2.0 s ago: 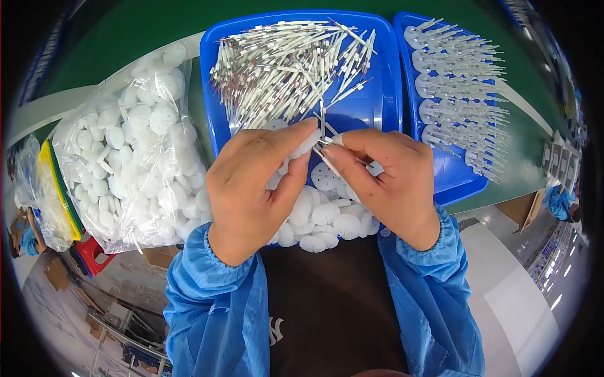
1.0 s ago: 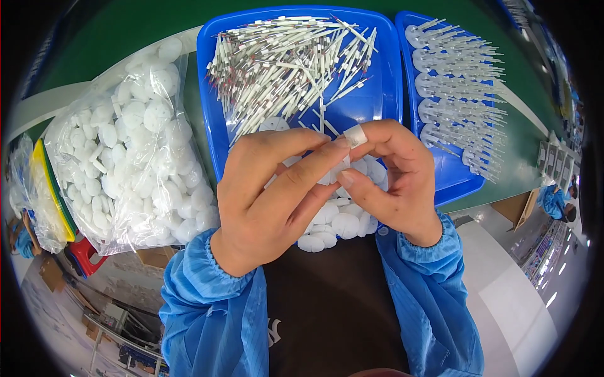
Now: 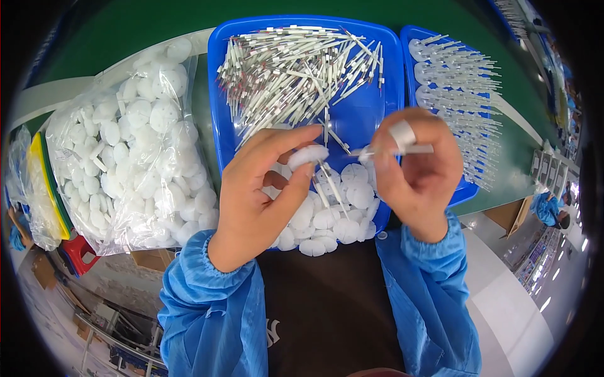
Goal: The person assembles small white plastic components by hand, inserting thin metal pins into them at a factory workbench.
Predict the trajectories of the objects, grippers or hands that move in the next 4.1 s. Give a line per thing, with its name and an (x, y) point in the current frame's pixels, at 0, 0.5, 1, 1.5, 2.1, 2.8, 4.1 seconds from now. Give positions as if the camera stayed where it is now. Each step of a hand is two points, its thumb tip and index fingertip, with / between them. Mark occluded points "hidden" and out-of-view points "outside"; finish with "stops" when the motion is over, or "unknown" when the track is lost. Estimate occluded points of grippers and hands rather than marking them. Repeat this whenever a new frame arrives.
white perforated plastic disc: (308, 156) (317, 152) (314, 155) (323, 161) (337, 180) (299, 174) (320, 149)
white-sleeved metal pin: (331, 187) (341, 175) hidden hidden hidden hidden hidden
white-sleeved metal pin: (396, 150) (359, 172) (339, 150) hidden hidden hidden hidden
white-sleeved metal pin: (337, 139) (337, 139) (337, 139) (337, 139) (337, 139) (338, 131) (347, 158)
left hand: (308, 167)/(318, 133) (312, 164)/(326, 128) (306, 166)/(320, 131) (322, 184)/(329, 137) (325, 193)/(345, 159) (300, 178)/(308, 153) (306, 164)/(325, 132)
right hand: (359, 160)/(369, 137) (350, 178)/(355, 159) (335, 158)/(346, 155) (349, 170)/(358, 134) (347, 185)/(349, 147) (353, 139)/(348, 120) (339, 168)/(350, 157)

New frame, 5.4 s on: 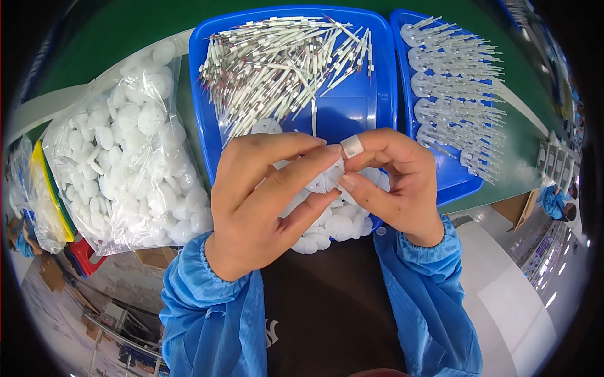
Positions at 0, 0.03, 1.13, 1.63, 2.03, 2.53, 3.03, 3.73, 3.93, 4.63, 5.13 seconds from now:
white perforated plastic disc: (327, 174) (326, 177) (325, 192) (267, 171) (297, 162) (294, 152) (294, 150) (299, 164) (308, 166) (326, 181) (324, 181)
white-sleeved metal pin: (314, 118) (314, 118) (314, 118) (306, 131) (337, 172) (337, 169) (319, 150) hidden hidden hidden hidden
left hand: (316, 191)/(329, 154) (316, 193)/(330, 155) (311, 204)/(322, 165) (265, 175)/(283, 132) (287, 183)/(300, 129) (288, 171)/(295, 137) (292, 165)/(298, 135) (310, 184)/(303, 139) (307, 184)/(308, 146) (312, 192)/(327, 157) (305, 189)/(326, 158)
right hand: (336, 182)/(339, 151) (336, 183)/(339, 151) (338, 194)/(344, 174) (335, 147)/(324, 134) (339, 179)/(346, 162) (335, 180)/(336, 157) (327, 162)/(336, 152) (347, 174)/(349, 152) (339, 182)/(338, 144) (344, 186)/(343, 157) (337, 191)/(340, 161)

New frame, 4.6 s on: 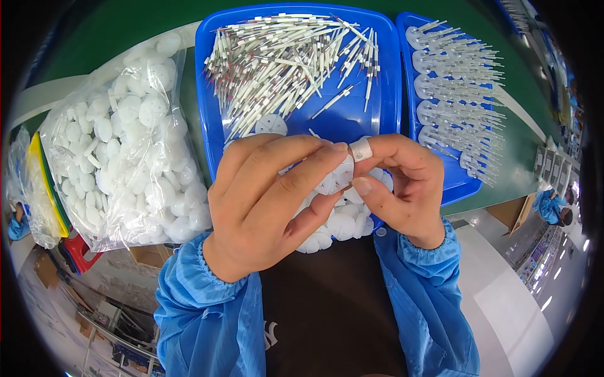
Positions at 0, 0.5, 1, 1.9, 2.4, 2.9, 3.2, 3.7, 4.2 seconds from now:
white perforated plastic disc: (335, 174) (334, 175) (328, 134) (445, 185) (469, 173) stops
white-sleeved metal pin: (333, 101) (333, 101) (333, 101) (333, 101) (333, 101) (387, 129) (422, 152) (422, 192) (390, 187)
pile of white-sleeved metal pins: (275, 66) (275, 66) (275, 66) (275, 66) (275, 66) (275, 66) (275, 66) (254, 54) (266, 67)
left hand: (316, 188)/(335, 151) (309, 185)/(334, 153) (296, 146)/(324, 104) (308, 167)/(321, 142) (320, 164)/(338, 139) (308, 146)/(318, 134) (336, 126)/(352, 109) (332, 68)/(359, 51) (280, 176)/(295, 157)
right hand: (349, 183)/(349, 154) (343, 187)/(346, 158) (351, 147)/(352, 138) (444, 193)/(451, 193) (465, 187)/(469, 185) (349, 116)/(342, 111) (399, 144)/(411, 139) (401, 191)/(414, 180) (386, 190)/(390, 177)

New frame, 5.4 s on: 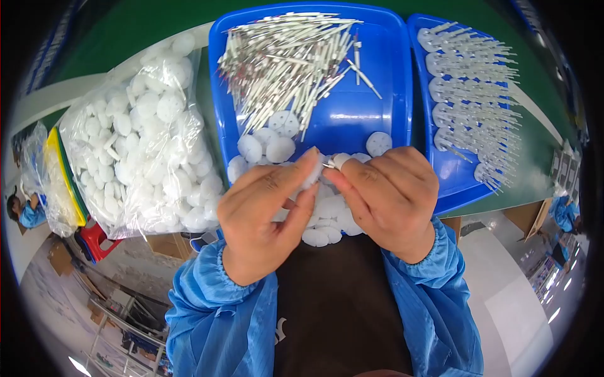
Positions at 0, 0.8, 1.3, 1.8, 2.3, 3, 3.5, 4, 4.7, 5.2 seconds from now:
white perforated plastic disc: (312, 172) (335, 191) (348, 192) (313, 191) (317, 151) (322, 139) (322, 150) (338, 174) (332, 174) (314, 150)
white-sleeved metal pin: (332, 166) hidden hidden (327, 204) (337, 184) hidden hidden hidden hidden hidden
white-sleeved metal pin: (364, 79) (364, 79) (364, 79) (364, 79) (361, 165) (343, 140) (349, 152) hidden hidden (334, 187)
white-sleeved metal pin: hidden hidden hidden hidden (358, 55) (358, 55) (358, 55) (358, 55) (360, 45) (338, 163)
left hand: (308, 187)/(314, 154) (331, 205)/(346, 170) (334, 199)/(350, 169) (324, 206)/(330, 169) (313, 166)/(325, 126) (309, 149)/(326, 121) (327, 176)/(325, 129) (332, 184)/(348, 154) (334, 196)/(345, 157) (311, 162)/(322, 126)
right hand: (334, 175)/(347, 165) (339, 199)/(349, 161) (348, 194)/(356, 164) (379, 128)/(380, 110) (355, 170)/(355, 154) (339, 155)/(352, 145) (343, 158)/(353, 138) (342, 177)/(348, 142) (363, 68)/(372, 64) (356, 163)/(356, 148)

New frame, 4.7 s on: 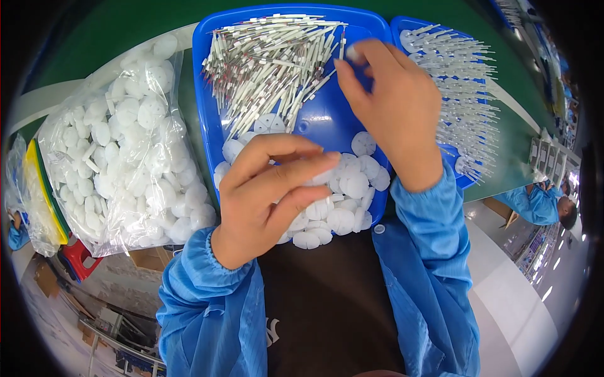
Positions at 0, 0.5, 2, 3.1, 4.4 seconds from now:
white perforated plastic disc: (319, 174) (300, 152) (307, 158) (331, 174) (304, 144)
white-sleeved metal pin: (342, 47) (326, 164) (333, 151) hidden hidden
left hand: (322, 197)/(332, 157) (298, 164)/(308, 128) (312, 180)/(306, 131) (311, 188)/(333, 153) (293, 161)/(307, 127)
right hand: (343, 69)/(353, 65) (341, 162)/(343, 148) (326, 165)/(336, 136) (339, 185)/(342, 149) (344, 168)/(340, 150)

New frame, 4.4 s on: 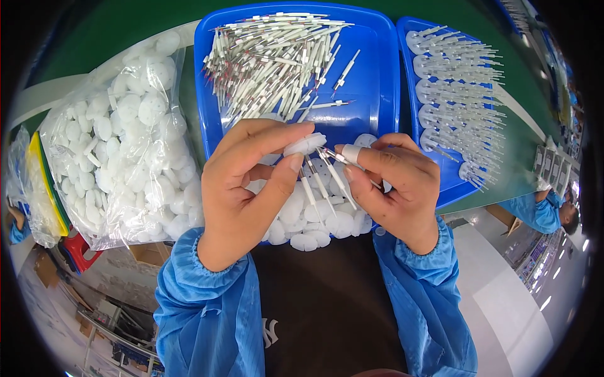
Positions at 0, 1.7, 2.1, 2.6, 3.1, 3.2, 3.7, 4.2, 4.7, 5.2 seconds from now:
white perforated plastic disc: (305, 145) (330, 182) (311, 185) (305, 151) (309, 148) (308, 146) (302, 147) (313, 157) (335, 172) (344, 182)
white-sleeved metal pin: (327, 105) (327, 105) (327, 105) (352, 165) (344, 160) (344, 160) (325, 146) hidden hidden hidden
left hand: (293, 162)/(308, 128) (324, 196)/(335, 159) (320, 207)/(325, 165) (287, 170)/(319, 122) (297, 165)/(314, 133) (298, 165)/(315, 131) (294, 165)/(302, 134) (314, 182)/(314, 131) (322, 187)/(347, 148) (323, 193)/(353, 158)
right hand: (346, 171)/(342, 152) (335, 192)/(343, 152) (348, 126)/(346, 109) (343, 171)/(354, 150) (337, 175)/(349, 157) (333, 170)/(348, 155) (336, 163)/(336, 149) (361, 164)/(361, 133) (349, 177)/(353, 148) (359, 175)/(364, 160)

